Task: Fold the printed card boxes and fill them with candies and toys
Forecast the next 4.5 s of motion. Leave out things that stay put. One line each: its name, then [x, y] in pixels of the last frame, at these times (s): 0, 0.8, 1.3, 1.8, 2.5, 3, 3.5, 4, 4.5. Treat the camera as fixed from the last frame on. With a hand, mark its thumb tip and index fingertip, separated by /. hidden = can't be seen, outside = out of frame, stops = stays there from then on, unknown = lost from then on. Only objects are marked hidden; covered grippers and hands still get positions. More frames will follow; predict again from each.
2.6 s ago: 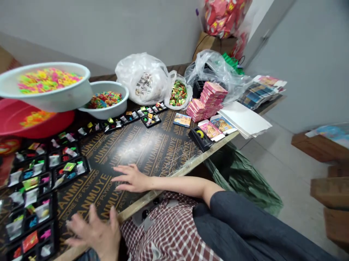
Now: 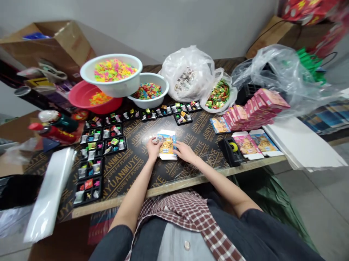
small stack of flat blue box blanks: [166, 144] [162, 136] [166, 139] stops
blue printed card box: hidden [164, 140] [167, 151] [174, 159] [183, 166] [185, 169] [187, 168] [193, 159] [195, 160]
left hand: [162, 142]/[157, 137] [156, 138]/[155, 139] [167, 158]/[171, 149] [176, 165]/[178, 156] [177, 163]/[178, 153] [181, 161]/[178, 159] [187, 171]/[184, 172] [187, 157]/[198, 155] [190, 159]/[195, 156]
right hand: [173, 150]/[171, 145] [165, 138]/[163, 130] [164, 151]/[169, 142] [184, 160]/[178, 146] [190, 158]/[188, 154] [188, 159]/[189, 159] [191, 172]/[188, 170] [238, 157]/[239, 158] [242, 163]/[241, 166]

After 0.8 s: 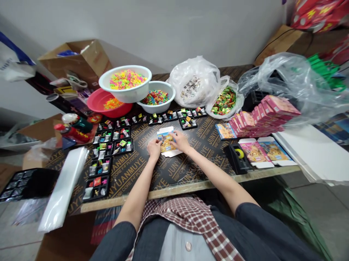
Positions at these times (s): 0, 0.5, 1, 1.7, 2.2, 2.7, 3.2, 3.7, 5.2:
blue printed card box: [169, 144] [171, 154] [177, 162] [186, 170] [188, 172] [190, 172] [197, 164] [199, 164] [181, 168]
left hand: [161, 142]/[160, 142] [171, 160]/[176, 152] [179, 167]/[182, 159] [181, 166]/[182, 157] [184, 165]/[181, 162] [190, 175]/[187, 176] [191, 161]/[201, 159] [194, 163]/[199, 161] [168, 176]/[179, 179]
right hand: [170, 142]/[168, 134] [168, 154]/[174, 145] [187, 163]/[182, 150] [193, 162]/[192, 158] [192, 162]/[192, 163] [194, 176]/[191, 174] [245, 165]/[245, 166] [249, 171]/[249, 174] [189, 132]/[188, 116]

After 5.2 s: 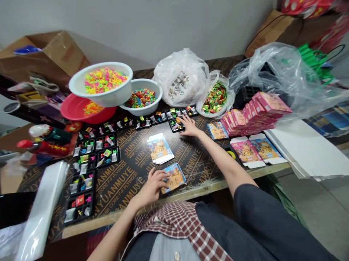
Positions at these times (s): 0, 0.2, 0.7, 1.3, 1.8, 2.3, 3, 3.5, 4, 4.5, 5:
blue printed card box: [171, 178] [172, 174] [162, 178] [167, 176] [166, 174] [176, 175] [179, 181] [178, 182] [178, 182] [182, 179] [194, 166]
black tray of candies and toys: [177, 125] [177, 124] [184, 146] [179, 173] [179, 166] hidden hidden hidden hidden hidden hidden
left hand: [157, 188]/[170, 190] [171, 181]/[175, 174] [167, 184]/[169, 161] [173, 185]/[170, 162] [175, 182]/[170, 160] [170, 169]/[176, 169] [173, 176]/[173, 176] [172, 173]/[172, 173] [173, 172]/[172, 173] [179, 178]/[179, 177] [187, 167]/[200, 163]
right hand: [180, 135]/[177, 118] [179, 132]/[173, 118] [187, 154]/[181, 137] [182, 183]/[170, 162] [181, 165]/[180, 160] [180, 161]/[178, 161] [186, 170]/[186, 168] [186, 170]/[186, 170] [180, 169]/[181, 170] [185, 177]/[182, 175] [237, 168]/[236, 168]

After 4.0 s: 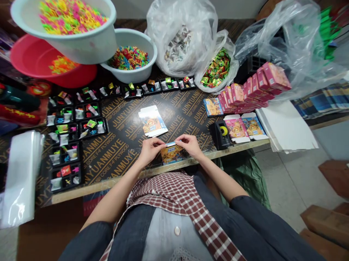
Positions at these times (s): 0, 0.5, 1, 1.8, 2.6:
blue printed card box: [171, 153] [175, 151] [185, 139] stops
left hand: [167, 144]/[166, 145] [172, 149]/[173, 148] [181, 139]/[193, 136] [182, 137]/[190, 133] [187, 139]/[189, 138]
right hand: [174, 141]/[175, 142] [179, 149]/[176, 146] [226, 142]/[225, 142] [235, 146]/[231, 148] [188, 146]/[185, 143]

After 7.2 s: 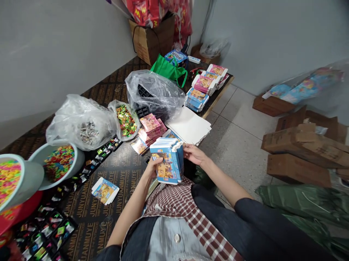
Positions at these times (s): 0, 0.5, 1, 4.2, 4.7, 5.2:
thick bundle of flat blue box blanks: [167, 161] [166, 166] [163, 159] hidden hidden [176, 136]
left hand: [164, 158]/[164, 154] [171, 164]/[163, 156] [163, 156]/[160, 152] unknown
right hand: [180, 146]/[184, 148] [190, 136]/[191, 139] [173, 150]/[176, 151] [193, 136]/[195, 137] [203, 105]/[203, 107] [200, 97]/[197, 100]

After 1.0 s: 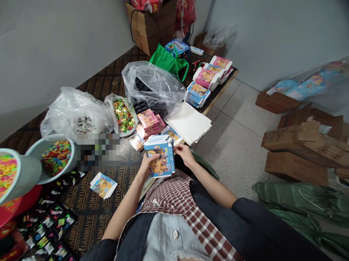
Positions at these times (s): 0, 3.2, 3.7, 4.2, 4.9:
thick bundle of flat blue box blanks: [160, 157] hidden hidden [174, 132] [174, 132]
bundle of flat blue box blanks: [197, 94] [197, 94] [197, 94] [194, 96] [195, 117]
right hand: [171, 148]/[173, 149] [193, 133]/[194, 134] [204, 101]/[204, 103] [201, 92]/[198, 95] [201, 121]/[199, 121]

